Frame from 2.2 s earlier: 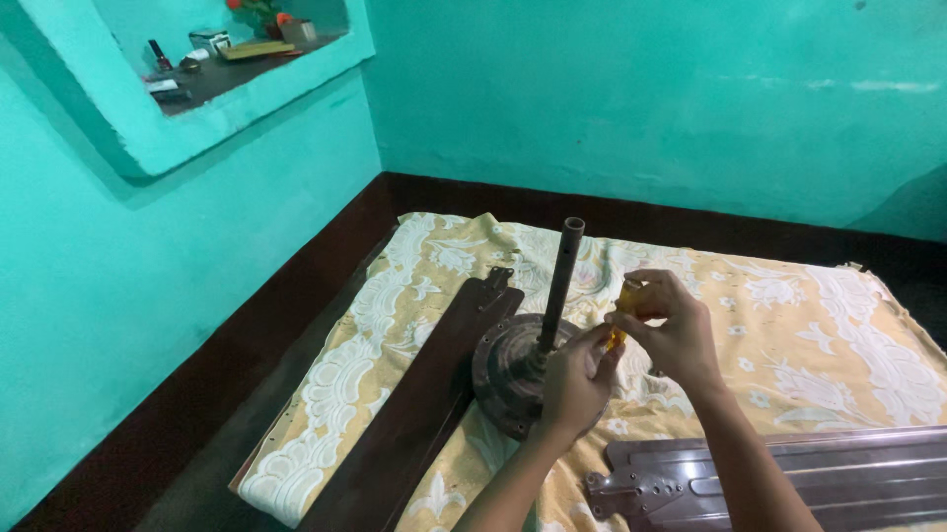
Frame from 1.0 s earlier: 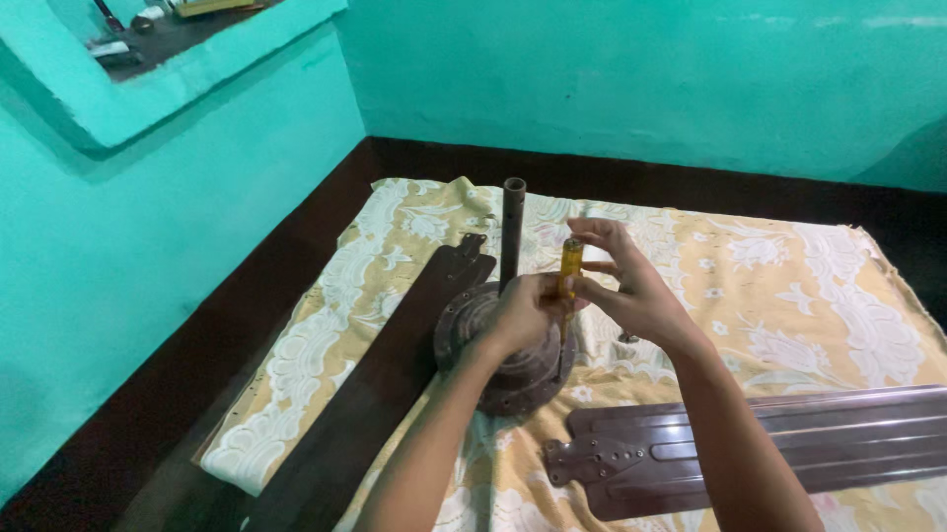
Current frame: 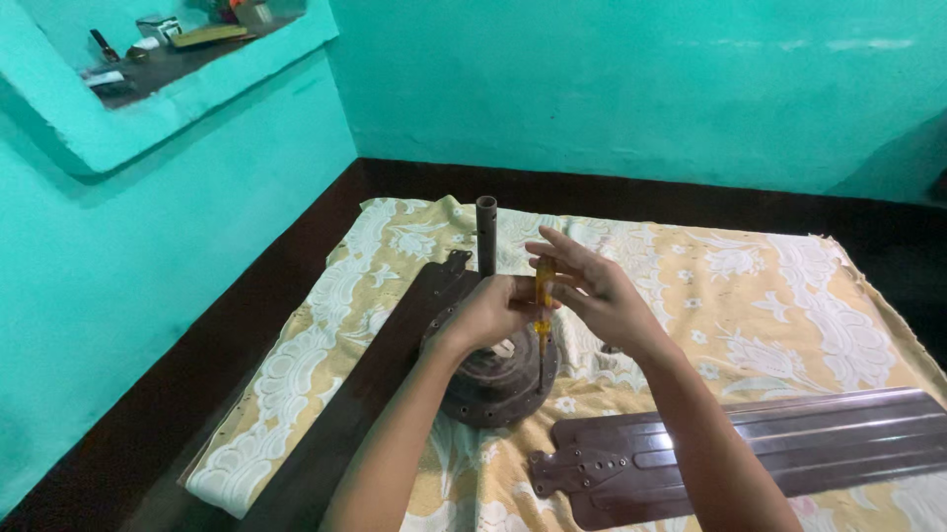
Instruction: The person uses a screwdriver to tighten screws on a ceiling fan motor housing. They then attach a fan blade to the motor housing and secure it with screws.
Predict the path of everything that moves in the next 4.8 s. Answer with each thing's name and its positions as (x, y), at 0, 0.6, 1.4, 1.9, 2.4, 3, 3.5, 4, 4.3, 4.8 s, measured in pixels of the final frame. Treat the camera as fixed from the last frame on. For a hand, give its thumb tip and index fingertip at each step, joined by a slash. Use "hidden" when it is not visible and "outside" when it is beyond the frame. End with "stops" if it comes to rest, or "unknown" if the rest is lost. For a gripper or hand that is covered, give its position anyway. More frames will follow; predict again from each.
yellow-handled screwdriver: (543, 319) (523, 325) (536, 311) (545, 310) (544, 312) (532, 299) (531, 317) (539, 325) (546, 305) (563, 306)
ceiling fan motor housing with rod: (490, 356) (475, 357) (456, 334) (457, 335) (463, 348) (464, 356) stops
left hand: (546, 319)/(553, 306) (528, 316)/(530, 311) (556, 324)/(549, 304) (561, 322)/(561, 301) (557, 330)/(566, 312) (551, 324)/(540, 324) (550, 336)/(535, 322) (562, 337)/(552, 330) (564, 326)/(551, 320) (568, 320)/(566, 301)
right hand: (541, 286)/(540, 227) (528, 301)/(514, 255) (547, 299)/(530, 264) (553, 293)/(541, 264) (542, 296)/(536, 262) (534, 293)/(554, 257) (529, 302)/(531, 255) (531, 299)/(531, 266) (529, 308)/(525, 264) (542, 299)/(558, 251)

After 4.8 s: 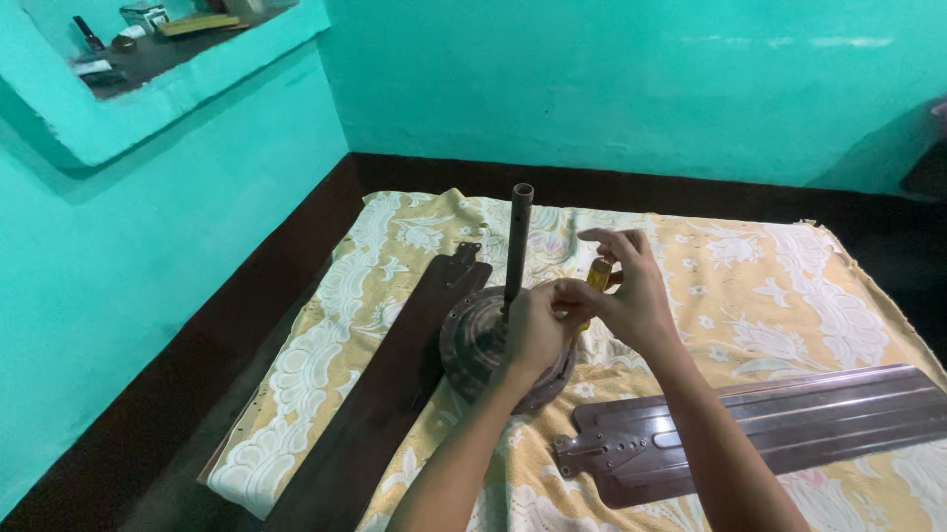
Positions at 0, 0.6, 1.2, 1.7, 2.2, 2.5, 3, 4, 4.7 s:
yellow-handled screwdriver: (592, 290) (579, 294) (578, 291) (569, 291) (561, 301) (569, 299) (555, 296) (525, 311) (490, 308)
brown metal fan blade: (762, 427) (762, 427) (762, 427) (762, 427) (762, 427) (762, 427) (762, 427) (767, 416) (759, 360)
left hand: (598, 302)/(595, 284) (581, 295)/(581, 273) (589, 306)/(581, 290) (585, 299)/(572, 271) (584, 304)/(572, 299) (584, 309)/(573, 300) (562, 305)/(561, 295) (535, 322)/(528, 299) (534, 305)/(510, 304)
right hand: (571, 284)/(586, 236) (582, 276)/(581, 240) (571, 277)/(587, 245) (582, 276)/(577, 229) (573, 290)/(563, 241) (558, 285)/(555, 251) (569, 291)/(571, 248) (583, 385)/(590, 393) (600, 280)/(623, 305)

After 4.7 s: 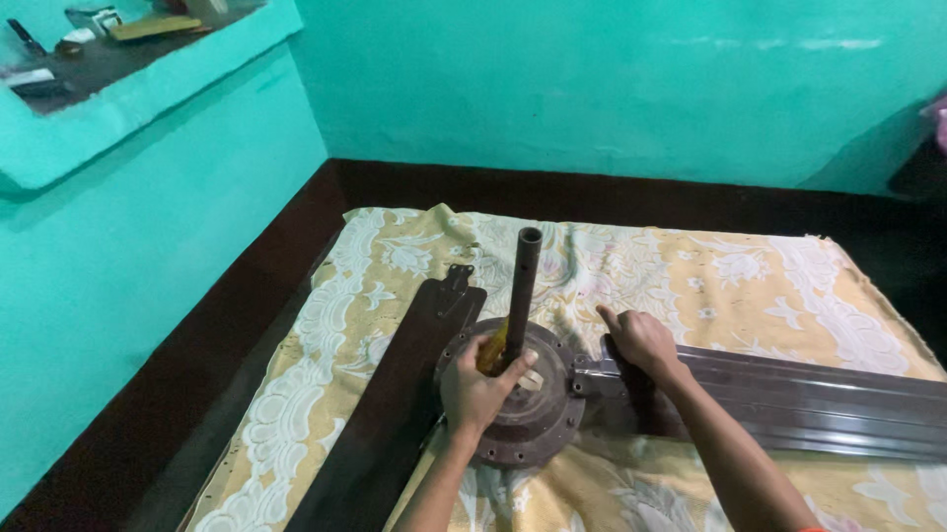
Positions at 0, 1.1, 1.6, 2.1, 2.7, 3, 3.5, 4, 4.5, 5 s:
yellow-handled screwdriver: (487, 359) (487, 356) (476, 371) (556, 398) (553, 379) (559, 376) (524, 410) stops
ceiling fan motor housing with rod: (511, 381) (514, 385) (509, 401) stops
brown metal fan blade: (777, 403) (773, 417) (773, 417) (810, 427) (840, 450) (832, 490) (816, 489) (815, 482) stops
left hand: (536, 356)/(508, 351) (530, 364)/(506, 360) (521, 375)/(477, 344) (547, 416)/(571, 367) (543, 412)/(559, 371) (547, 427)/(554, 398) (590, 454)/(583, 450) (625, 472)/(620, 486) (614, 431)/(619, 431) (612, 432)/(620, 431)
right hand: (602, 311)/(626, 337) (557, 346)/(561, 342) (581, 406)/(583, 400) (660, 372)/(674, 364) (670, 352)/(695, 383) (639, 374)/(684, 409) (632, 380)/(676, 409) (638, 375)/(679, 400) stops

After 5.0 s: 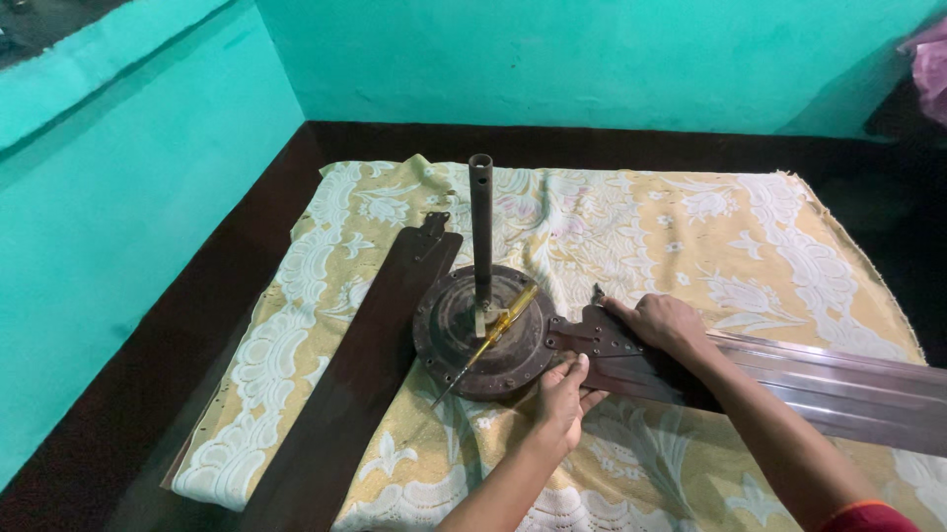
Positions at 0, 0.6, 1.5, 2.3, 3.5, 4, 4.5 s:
right hand: (606, 303)/(650, 330) (602, 305)/(646, 331) (603, 306)/(648, 332) (602, 304)/(646, 327) (599, 304)/(645, 331) (610, 296)/(615, 289) (602, 297)/(602, 289)

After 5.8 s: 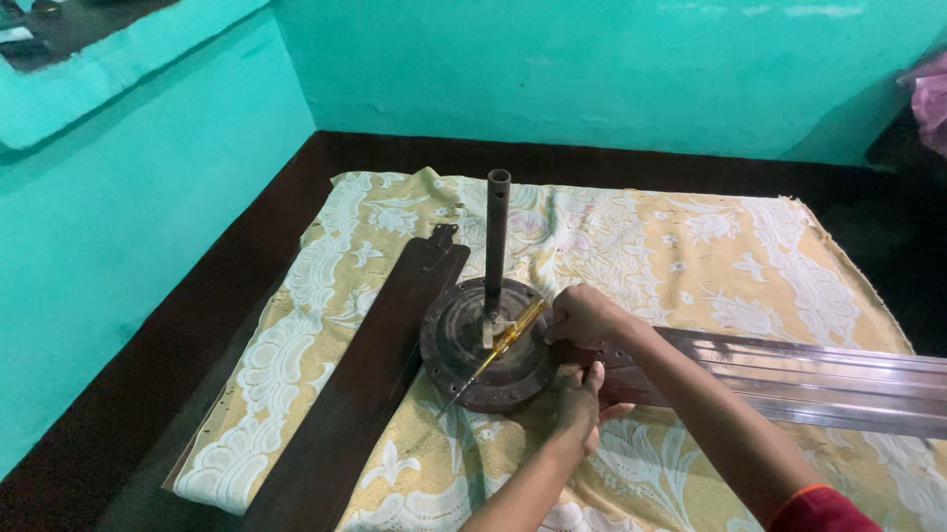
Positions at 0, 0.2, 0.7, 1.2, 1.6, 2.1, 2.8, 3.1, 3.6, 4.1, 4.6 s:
small screw: hidden hidden hidden hidden (568, 315) (552, 334) hidden hidden hidden hidden hidden
right hand: (551, 336)/(564, 325) (555, 331)/(576, 329) (578, 315)/(577, 310) (603, 307)/(605, 299) (577, 311)/(568, 305) (564, 330)/(553, 327) (554, 331)/(558, 327) (547, 332)/(561, 323) (549, 317)/(559, 316) (554, 331)/(569, 327) (566, 331)/(552, 323)

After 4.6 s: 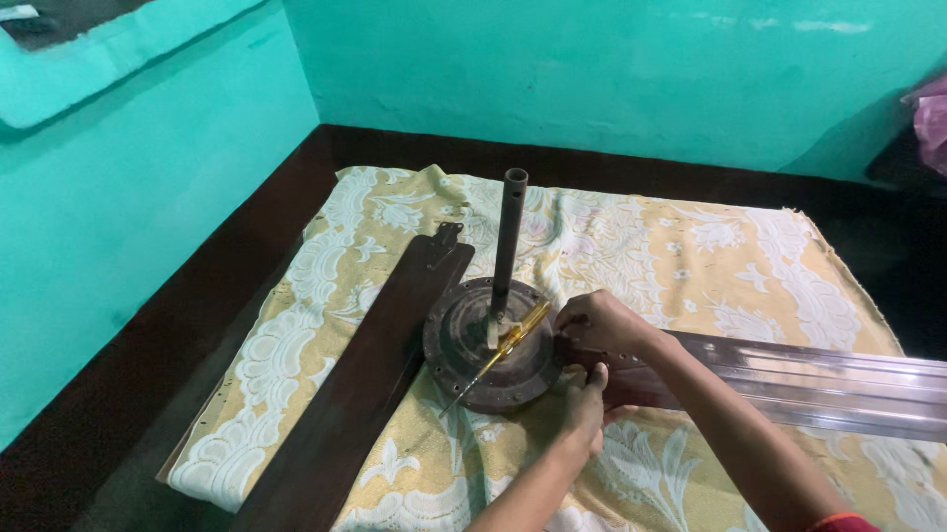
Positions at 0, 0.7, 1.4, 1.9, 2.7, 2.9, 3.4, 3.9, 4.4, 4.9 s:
yellow-handled screwdriver: (506, 346) (506, 346) (506, 346) (506, 346) (506, 346) (498, 346) (546, 320) (612, 296) stops
left hand: (600, 364)/(591, 358) (599, 361)/(608, 360) (601, 363)/(604, 360) (599, 367)/(594, 360) (599, 365)/(600, 359) (593, 364)/(604, 365) (589, 364)/(602, 368) (596, 363)/(611, 369) stops
right hand: (571, 333)/(557, 324) (563, 329)/(565, 327) (558, 331)/(565, 328) (558, 330)/(571, 329) (555, 320)/(570, 321) (550, 334)/(530, 312) (592, 317)/(578, 298) (660, 280)/(639, 261) (661, 272)/(641, 255) (659, 274)/(639, 263)

